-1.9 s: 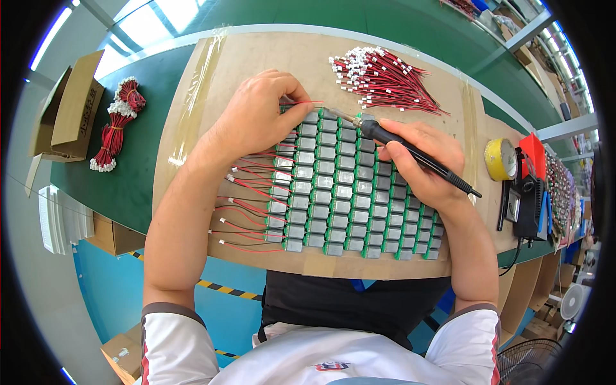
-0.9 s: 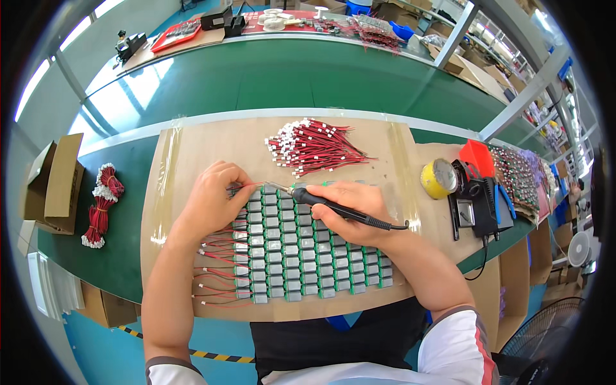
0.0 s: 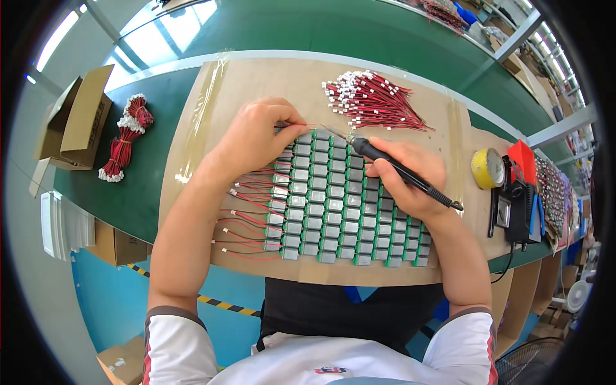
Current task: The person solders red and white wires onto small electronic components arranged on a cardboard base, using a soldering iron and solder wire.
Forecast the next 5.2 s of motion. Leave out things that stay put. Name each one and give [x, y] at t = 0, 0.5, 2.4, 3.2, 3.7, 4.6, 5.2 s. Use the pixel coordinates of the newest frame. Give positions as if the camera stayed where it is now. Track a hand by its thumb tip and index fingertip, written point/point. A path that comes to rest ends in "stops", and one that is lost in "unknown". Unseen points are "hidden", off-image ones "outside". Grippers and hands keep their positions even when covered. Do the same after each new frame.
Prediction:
black soldering iron: [388, 161] [392, 162] [385, 167] [442, 116] [424, 117] [467, 126] [465, 119]
red and black wire with white connector: hidden hidden hidden hidden hidden [433, 121] [424, 111]
left hand: [301, 129]/[297, 125] [301, 123]/[302, 109] [297, 135]/[294, 133] [294, 136]/[290, 133] [283, 134]/[278, 128] [293, 135]/[289, 133] [294, 136]/[292, 133]
right hand: [375, 164]/[372, 140] [378, 164]/[374, 140] [381, 168]/[370, 146] [424, 118]/[425, 96] [418, 121]/[415, 114] [453, 125]/[453, 111] [444, 122]/[449, 108]

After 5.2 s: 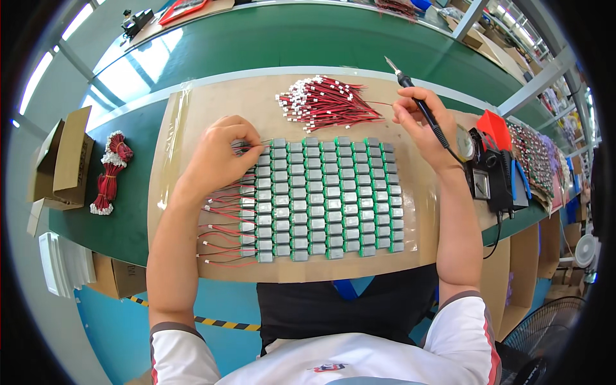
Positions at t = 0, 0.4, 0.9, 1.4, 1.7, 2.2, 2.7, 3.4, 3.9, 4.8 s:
black soldering iron: [419, 101] [397, 106] [394, 110] [393, 111] [399, 103] [392, 108] [379, 133] [368, 144] [359, 147] [340, 161]
red and black wire with white connector: [246, 145] [234, 155] [234, 155] [234, 155] [234, 155] [234, 155] hidden hidden hidden hidden
red and black wire with white connector: [376, 102] [361, 100] [343, 99] [325, 98] [292, 92] [318, 127] [323, 143] [273, 136] [242, 145] [248, 153]
left hand: [256, 149]/[253, 147] [248, 131]/[249, 118] [321, 114]/[321, 102] [320, 98]/[320, 95] [297, 88]/[293, 88] [306, 128]/[305, 122] [328, 154]/[327, 130] [277, 144]/[276, 140] [250, 142]/[247, 142] [261, 151]/[256, 149]
right hand: [398, 109]/[400, 94] [380, 113]/[379, 98] [380, 116]/[379, 103] [379, 115]/[379, 103] [382, 109]/[384, 92] [364, 121]/[368, 96] [352, 144]/[354, 133] [351, 156]/[345, 141] [352, 165]/[347, 125] [343, 165]/[329, 146]

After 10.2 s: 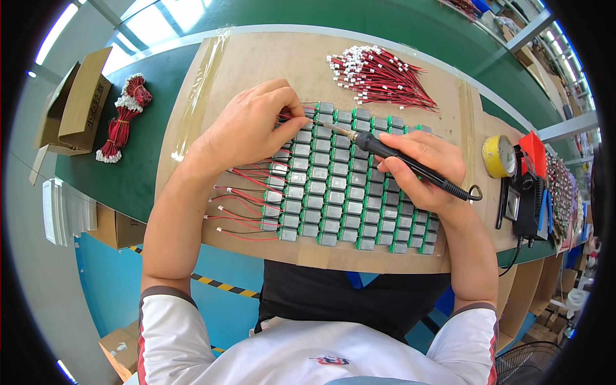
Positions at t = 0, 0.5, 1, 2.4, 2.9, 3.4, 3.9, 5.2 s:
black soldering iron: [392, 153] [391, 153] [392, 154] [442, 99] [452, 96] [396, 135] [377, 147] [409, 141]
red and black wire with white connector: [289, 116] [288, 116] [288, 116] [285, 115] [284, 112] [271, 109] [257, 105] hidden
red and black wire with white connector: hidden hidden hidden [407, 87] [413, 94] [335, 128] [320, 149] [286, 120]
right hand: [384, 162]/[383, 137] [385, 162]/[382, 138] [389, 161]/[384, 132] [428, 100]/[428, 87] [433, 102]/[436, 85] [378, 145]/[376, 124] [357, 159]/[355, 143] [395, 155]/[396, 114]

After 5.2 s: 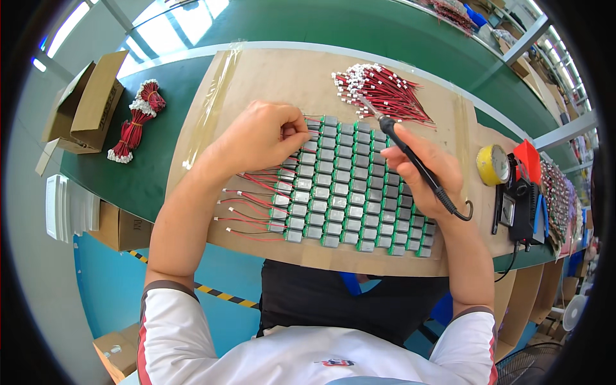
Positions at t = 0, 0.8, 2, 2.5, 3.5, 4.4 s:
black soldering iron: [405, 150] [391, 168] [391, 170] [391, 169] hidden [391, 173]
right hand: [392, 163]/[393, 126] [393, 171]/[383, 149] [385, 175]/[381, 155] [388, 174]/[384, 152] unknown

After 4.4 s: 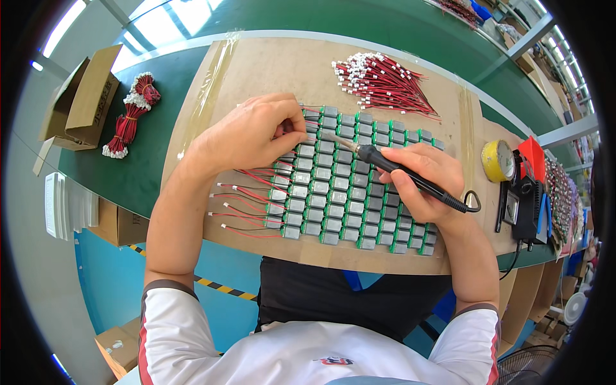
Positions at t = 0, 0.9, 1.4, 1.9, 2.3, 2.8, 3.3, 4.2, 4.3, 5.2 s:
black soldering iron: [395, 167] [393, 170] [393, 171] [412, 156] [454, 99] [439, 105] [450, 107] [372, 165] [374, 164] [405, 153]
red and black wire with white connector: [289, 129] [292, 130] [293, 130] [292, 131] [289, 129] [287, 129] [290, 130] [259, 115] [259, 115] hidden
red and black wire with white connector: hidden hidden hidden hidden hidden [405, 99] [408, 102] [321, 167] [322, 167] [292, 141]
left hand: [297, 138]/[293, 131] [300, 133]/[295, 129] [301, 134]/[294, 130] [302, 134]/[294, 130] [299, 133]/[292, 130] [296, 133]/[290, 130] [300, 135]/[294, 129] [319, 183]/[326, 165] [326, 188]/[327, 173] [298, 145]/[296, 138]
right hand: [397, 171]/[386, 149] [391, 173]/[384, 154] [391, 174]/[383, 155] [406, 160]/[403, 136] [438, 99]/[439, 88] [425, 108]/[425, 96] [428, 116]/[432, 94] [352, 183]/[348, 166] [355, 182]/[350, 165] [389, 182]/[392, 122]

